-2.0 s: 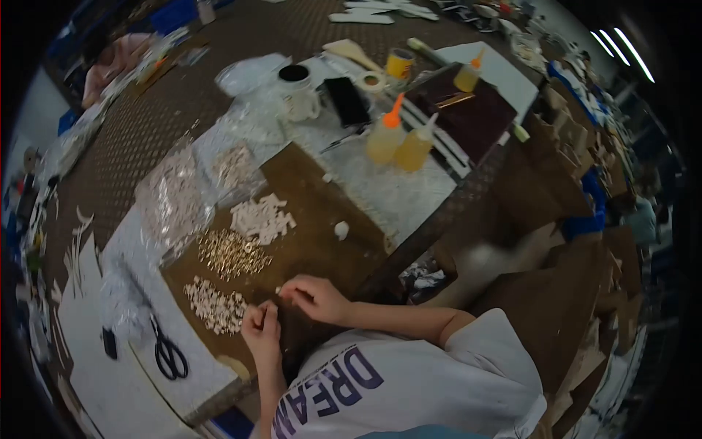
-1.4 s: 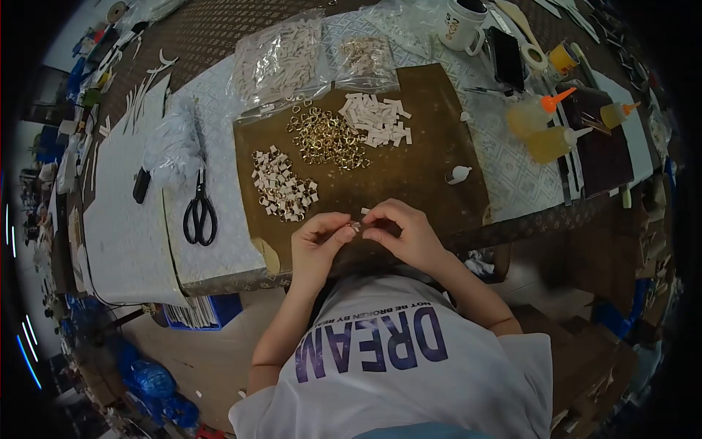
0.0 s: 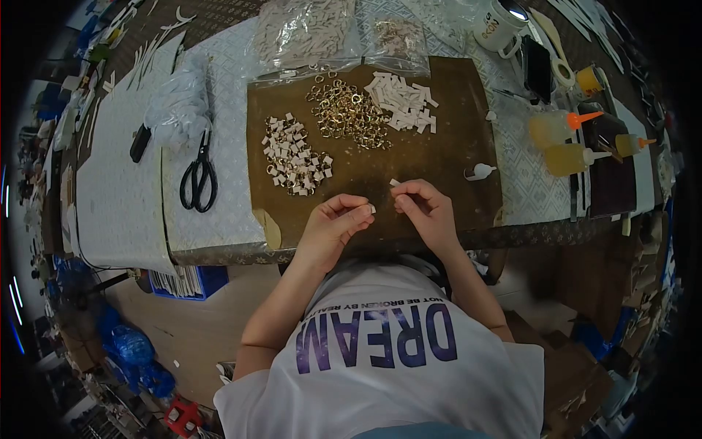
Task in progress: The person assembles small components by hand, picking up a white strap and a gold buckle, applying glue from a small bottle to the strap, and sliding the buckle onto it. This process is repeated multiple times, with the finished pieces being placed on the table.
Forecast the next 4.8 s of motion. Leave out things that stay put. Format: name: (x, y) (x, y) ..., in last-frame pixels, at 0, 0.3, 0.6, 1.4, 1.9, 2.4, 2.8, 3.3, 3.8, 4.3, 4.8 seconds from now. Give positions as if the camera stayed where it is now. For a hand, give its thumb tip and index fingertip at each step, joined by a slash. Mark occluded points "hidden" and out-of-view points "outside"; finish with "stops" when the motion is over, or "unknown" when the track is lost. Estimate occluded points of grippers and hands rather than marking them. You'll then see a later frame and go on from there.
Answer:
short white strap: (394, 183) (394, 184) (393, 184) (381, 194) (379, 191) (381, 191) (381, 198) (384, 187) (382, 187) (399, 174) (393, 178)
left hand: (363, 208)/(364, 201) (367, 212)/(367, 206) (370, 214)/(362, 212) (367, 205)/(345, 214) (369, 206)/(346, 216) (369, 206)/(346, 216) (366, 205)/(343, 219) stops
right hand: (402, 200)/(396, 192) (400, 201)/(395, 194) (399, 202)/(394, 195) (386, 213)/(382, 203) (383, 210)/(382, 200) (384, 209)/(384, 199) (383, 214)/(379, 204) (384, 208)/(383, 196) (384, 207)/(382, 196) (403, 196)/(396, 184) (400, 197)/(391, 188)

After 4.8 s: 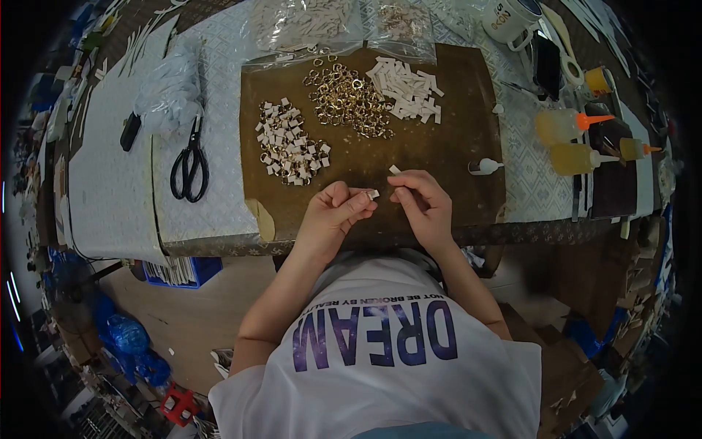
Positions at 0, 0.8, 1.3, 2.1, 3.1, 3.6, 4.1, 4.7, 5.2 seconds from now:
gold buckle with folded white strap: (372, 194) (228, 237) (217, 285) (226, 306) (224, 304) (231, 284) (298, 185) (308, 193) (307, 195)
short white strap: (395, 170) (380, 183) (376, 184) hidden (371, 185) (373, 186) (379, 189) (372, 189) (369, 188)
left hand: (360, 194)/(337, 208) (224, 244)/(225, 233) (219, 295)/(221, 291) (228, 312)/(232, 317) (224, 308)/(231, 324) (227, 288)/(230, 306) (308, 186)/(295, 215) (319, 192)/(306, 222) (319, 195)/(305, 223)
right hand: (401, 191)/(393, 181) (389, 198)/(378, 192) (385, 200)/(376, 191) (375, 203)/(368, 191) (380, 200)/(371, 192) (382, 201)/(372, 195) (388, 203)/(379, 197) (384, 205)/(374, 196) (381, 202)/(370, 195)

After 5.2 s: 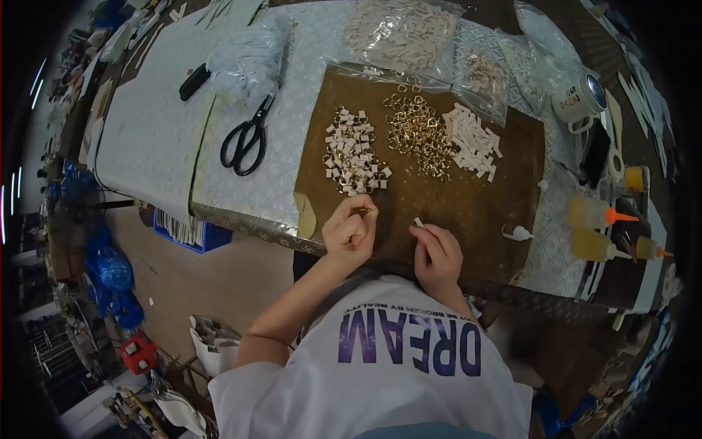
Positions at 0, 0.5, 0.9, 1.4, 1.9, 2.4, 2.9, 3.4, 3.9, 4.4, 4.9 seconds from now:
gold buckle with folded white strap: (363, 211) (364, 211) (362, 209) (380, 223) (388, 244) (394, 232) hidden hidden hidden hidden hidden
short white strap: (418, 222) (418, 223) (417, 223) (430, 210) (399, 227) (400, 226) (448, 221) (461, 226) (441, 239) (441, 246) (449, 244)
gold buckle: hidden hidden hidden hidden hidden hidden (422, 154) (443, 216) (439, 239) (441, 246) (448, 243)
left hand: (373, 214)/(353, 235) (372, 215)/(352, 236) (372, 212)/(351, 234) (378, 226)/(368, 218) (381, 244)/(380, 238) (385, 232)/(387, 226) (418, 154)/(421, 148) (438, 213)/(443, 202) (433, 237)/(443, 226) (436, 245)/(439, 234) (442, 245)/(447, 234)
right hand: (423, 237)/(418, 229) (422, 239)/(417, 230) (422, 238)/(416, 229) (423, 237)/(426, 221) (397, 247)/(398, 237) (402, 237)/(404, 235) (459, 227)/(453, 220) (474, 233)/(465, 225) (458, 241)/(450, 232) (447, 253)/(448, 246) (464, 251)/(466, 248)

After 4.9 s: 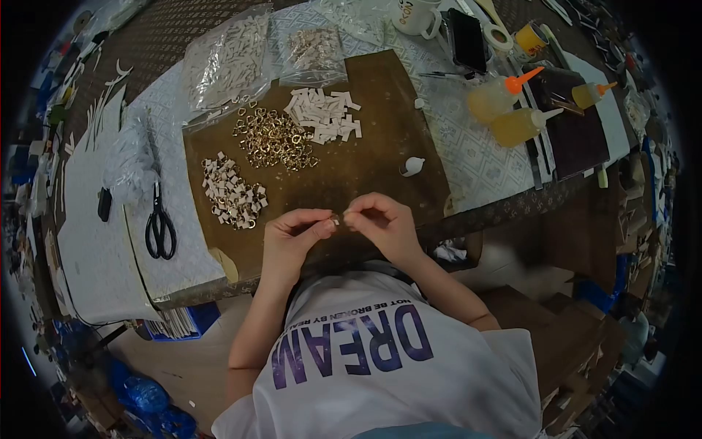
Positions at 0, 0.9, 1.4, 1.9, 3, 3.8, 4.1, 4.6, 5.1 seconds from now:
small white glue bottle: (414, 166) (366, 217) (363, 221) (359, 225) (387, 198) (402, 180) (408, 170) (410, 160) (409, 160)
short white strap: (336, 221) (323, 218) (323, 219) (325, 223) (324, 222) (326, 226) (324, 228) (288, 219) (246, 226)
gold buckle: (333, 221) (321, 218) (321, 219) (324, 223) (322, 222) (323, 226) (322, 228) (287, 220) (244, 227)
left hand: (328, 226)/(328, 213) (315, 222)/(314, 207) (315, 226)/(315, 211) (318, 229)/(319, 216) (313, 226)/(314, 214) (316, 228)/(318, 218) (316, 228)/(306, 225) (286, 219)/(266, 231) (243, 232)/(226, 251)
right hand: (351, 219)/(353, 214) (363, 232)/(361, 202) (361, 234)/(358, 205) (362, 239)/(357, 211) (385, 208)/(382, 185) (398, 192)/(397, 170) (400, 182)/(404, 161) (404, 164)/(424, 152) (324, 134)/(325, 124)

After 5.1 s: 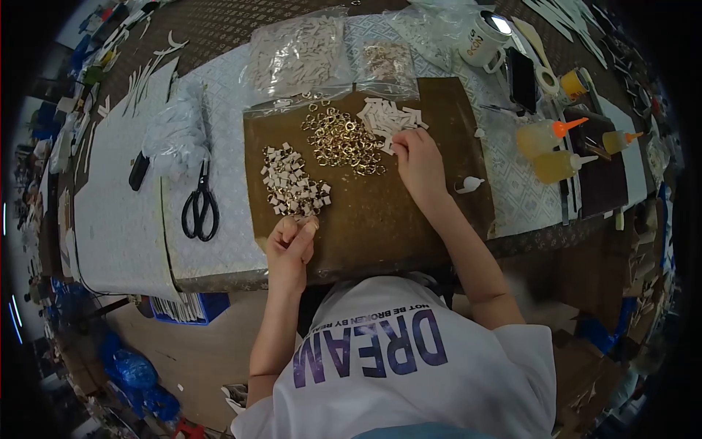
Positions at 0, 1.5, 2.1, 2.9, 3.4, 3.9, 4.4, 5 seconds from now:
small white glue bottle: (471, 184) (471, 184) (471, 184) (471, 184) (471, 184) (471, 184) (471, 184) (438, 219)
short white strap: (315, 221) (337, 231) (310, 202) hidden hidden hidden hidden hidden
gold buckle: (313, 221) (330, 235) (307, 203) hidden hidden hidden hidden hidden
short white strap: (392, 144) (375, 217) (391, 205) (406, 203) (396, 224) (401, 224) (402, 210) (394, 208)
gold buckle: hidden hidden hidden (396, 202) (394, 224) (400, 224) (399, 210) (392, 208)
left hand: (310, 226)/(288, 242) (333, 236)/(318, 237) (311, 198)/(309, 194) (387, 202)/(391, 191) (387, 223)/(391, 211) (395, 229)/(396, 216) (392, 211)/(392, 201) (384, 212)/(385, 199)
right hand: (397, 146)/(400, 137) (384, 218)/(378, 211) (402, 207)/(397, 201) (419, 206)/(416, 199) (408, 223)/(407, 215) (407, 229)/(410, 228) (461, 192)/(474, 175) (431, 232)/(439, 205)

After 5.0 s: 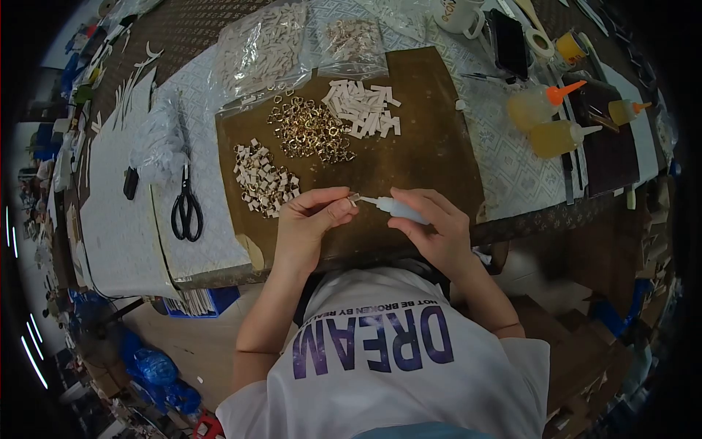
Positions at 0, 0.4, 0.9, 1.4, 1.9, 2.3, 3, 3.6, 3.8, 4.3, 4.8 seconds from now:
small white glue bottle: (399, 209) (392, 210) (381, 213) (383, 210) (421, 183) (430, 169) (460, 162) stops
short white strap: (354, 199) (353, 203) (348, 209) (347, 206) (345, 208) (346, 209) (346, 214) (312, 220) (302, 225) (303, 229) (295, 237)
gold buckle: (352, 199) (351, 203) (346, 209) (345, 206) (342, 207) (343, 208) (344, 214) (309, 220) (299, 226) (301, 229) (292, 237)
short white strap: hidden hidden hidden hidden hidden hidden hidden (393, 124) (391, 124) (394, 143) (382, 125)
left hand: (343, 204)/(344, 190) (344, 207)/(344, 195) (339, 211)/(340, 200) (335, 210)/(338, 198) (333, 211)/(334, 199) (335, 211)/(335, 200) (337, 215)/(322, 208) (308, 219)/(287, 224) (298, 226)/(279, 231) (302, 231)/(283, 236) (293, 238)/(276, 243)
right hand: (395, 223)/(398, 194) (389, 224)/(389, 196) (383, 230)/(380, 201) (384, 226)/(382, 197) (419, 193)/(417, 172) (426, 185)/(426, 162) (445, 166)/(460, 150) (396, 134)/(405, 123) (393, 133)/(402, 121) (396, 146)/(403, 141) (383, 126)/(383, 125)

